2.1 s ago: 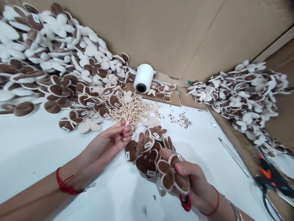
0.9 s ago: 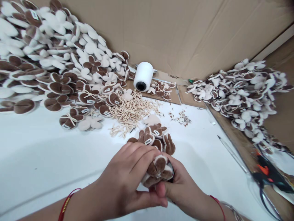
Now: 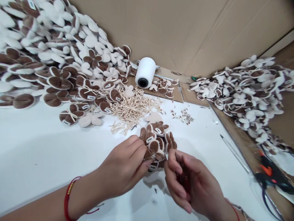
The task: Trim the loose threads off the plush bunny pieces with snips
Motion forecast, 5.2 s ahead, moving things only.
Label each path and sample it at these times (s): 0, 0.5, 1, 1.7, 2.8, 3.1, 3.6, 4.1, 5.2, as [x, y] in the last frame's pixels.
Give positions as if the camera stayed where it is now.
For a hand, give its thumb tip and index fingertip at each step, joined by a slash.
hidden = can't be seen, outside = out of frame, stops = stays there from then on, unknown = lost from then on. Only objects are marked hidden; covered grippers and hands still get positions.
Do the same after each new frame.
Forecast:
red-handled thread snips: [183, 177] [177, 189] [177, 184] [177, 182] [177, 184] [176, 186] [178, 183] [180, 187] [179, 184]
brown and cream plush bunny: [155, 153] [156, 157] [156, 158] [156, 158] [156, 163] [157, 166] [158, 164] [153, 151] [154, 157]
brown and cream plush bunny: [147, 134] [147, 134] [147, 134] [147, 134] [147, 134] [147, 134] [147, 134] [136, 127] [137, 130]
left hand: [148, 158]/[150, 162] [151, 162]/[149, 168] [152, 163]/[149, 170] [153, 164]/[150, 172] [154, 174]/[150, 180] [156, 177]/[150, 188] [155, 171]/[151, 180] [147, 151]/[156, 136] [153, 161]/[161, 148]
right hand: [180, 151]/[179, 174] [161, 159]/[160, 187] [161, 159]/[164, 190] [161, 158]/[166, 187] [162, 162]/[170, 194] [164, 166]/[171, 203] [164, 163]/[173, 200] [179, 177]/[174, 215] [167, 158]/[153, 147]

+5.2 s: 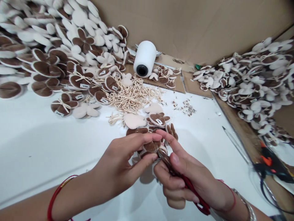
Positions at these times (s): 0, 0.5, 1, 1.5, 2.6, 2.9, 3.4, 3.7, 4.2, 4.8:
red-handled thread snips: [180, 177] [181, 176] [182, 179] [182, 182] [182, 180] [183, 180] [182, 180] [184, 181] [183, 185] [185, 161]
left hand: [152, 153]/[161, 139] [151, 154]/[161, 141] [154, 156]/[164, 143] [153, 156]/[163, 144] [152, 152]/[160, 139] [153, 155]/[162, 143] [154, 158]/[164, 146] [155, 159]/[164, 149] [153, 157]/[163, 146] [153, 150]/[156, 124]
right hand: [168, 150]/[152, 138] [165, 147]/[152, 140] [169, 150]/[157, 143] [165, 151]/[156, 144] [168, 150]/[154, 139] [168, 151]/[153, 139] [166, 150]/[154, 140] [167, 152]/[158, 144] [163, 153]/[159, 145] [164, 156]/[166, 136]

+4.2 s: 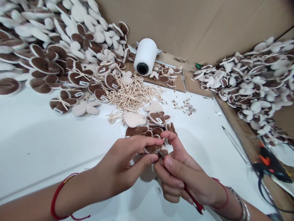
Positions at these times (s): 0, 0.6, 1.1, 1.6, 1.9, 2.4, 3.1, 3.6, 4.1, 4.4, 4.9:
red-handled thread snips: [182, 184] [185, 160] [175, 158] [182, 172] [185, 169] [183, 163] [171, 160] [171, 160] [167, 159] [164, 160] [165, 158]
brown and cream plush bunny: [155, 150] [154, 145] [156, 151] [160, 164] [162, 159] [153, 138] [155, 143] [156, 143] [155, 147] [155, 147] [155, 144]
left hand: [152, 156]/[163, 145] [152, 149]/[156, 123] [156, 152]/[149, 162] [163, 157]/[163, 169] [163, 163]/[157, 162] [157, 146]/[151, 140] [158, 151]/[150, 154] [159, 152]/[149, 152] [160, 155]/[151, 156] [159, 159]/[152, 160] [157, 155]/[149, 154]
right hand: [163, 152]/[158, 144] [164, 155]/[166, 135] [157, 157]/[170, 165] [160, 157]/[168, 165] [173, 155]/[170, 160] [192, 151]/[167, 121] [165, 151]/[160, 134] [165, 150]/[161, 137] [162, 152]/[161, 143] [162, 154]/[163, 147] [161, 155]/[166, 148]

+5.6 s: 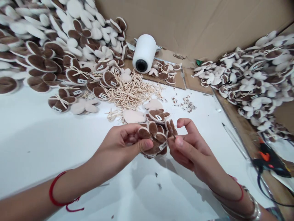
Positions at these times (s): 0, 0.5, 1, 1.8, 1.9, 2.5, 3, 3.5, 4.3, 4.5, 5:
red-handled thread snips: [177, 142] [179, 155] [184, 150] [179, 153] [179, 153] [179, 149] [175, 155] [178, 155] [181, 185] [179, 172] [169, 166]
brown and cream plush bunny: [153, 139] [155, 157] [161, 154] [157, 143] [157, 143] [157, 143] [153, 154] [155, 154] [155, 157] [153, 158] [151, 165]
left hand: [157, 143]/[151, 144] [159, 157]/[152, 161] [157, 155]/[157, 149] [151, 146]/[153, 145] [150, 146]/[152, 143] [150, 143]/[152, 141] [146, 142]/[151, 149] [143, 145]/[151, 156] [147, 140]/[155, 144] [142, 140]/[147, 150] [140, 145]/[147, 153]
right hand: [174, 137]/[177, 132] [157, 155]/[165, 164] [163, 147]/[169, 152] [157, 148]/[156, 152] [158, 148]/[156, 152] [155, 147]/[156, 149] [150, 158]/[150, 156] [154, 157]/[154, 156] [156, 175]/[151, 171] [160, 190]/[157, 163] [153, 167]/[156, 175]

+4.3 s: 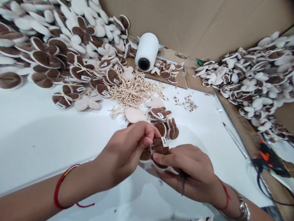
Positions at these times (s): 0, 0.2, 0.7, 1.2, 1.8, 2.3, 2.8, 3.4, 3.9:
red-handled thread snips: [183, 179] [181, 167] [171, 162] [168, 165] [167, 166] [178, 160] [187, 145] [182, 145] [178, 153]
brown and cream plush bunny: [157, 153] [155, 154] [153, 160] [152, 168] [152, 170] [152, 162] [165, 145] [161, 143] [160, 142]
left hand: [150, 136]/[158, 140] [145, 136]/[150, 146] [143, 141]/[149, 149] [143, 149]/[150, 159] [152, 149]/[151, 161] [142, 139]/[148, 147] [135, 117]/[134, 132] [158, 140]/[152, 147] [154, 138]/[152, 149]
right hand: [158, 170]/[153, 165] [163, 184]/[159, 158] [156, 162]/[159, 170] [153, 166]/[156, 178] [151, 167]/[155, 180] [156, 169]/[160, 165] [170, 138]/[173, 153] [166, 136]/[167, 143] [154, 152]/[160, 157]

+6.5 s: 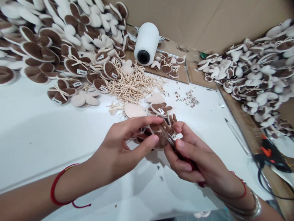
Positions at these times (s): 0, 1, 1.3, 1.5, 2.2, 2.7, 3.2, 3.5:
red-handled thread snips: [181, 155] [180, 162] [180, 162] [180, 163] [178, 161] [177, 159] [185, 152] [185, 151]
brown and cream plush bunny: [160, 135] [158, 129] [158, 130] [159, 131] [158, 132] [157, 129] [164, 135] [165, 137]
left hand: [156, 138]/[162, 124] [152, 138]/[147, 147] [151, 143]/[149, 153] [154, 144]/[148, 159] [152, 141]/[147, 163] [151, 141]/[146, 158] [156, 147]/[151, 148] [155, 150]/[146, 149]
right hand: [172, 136]/[180, 139] [169, 142]/[177, 149] [169, 141]/[175, 146] [169, 142]/[178, 147] [164, 145]/[174, 144] [165, 144]/[174, 145] [159, 147]/[173, 153] [161, 148]/[177, 160]

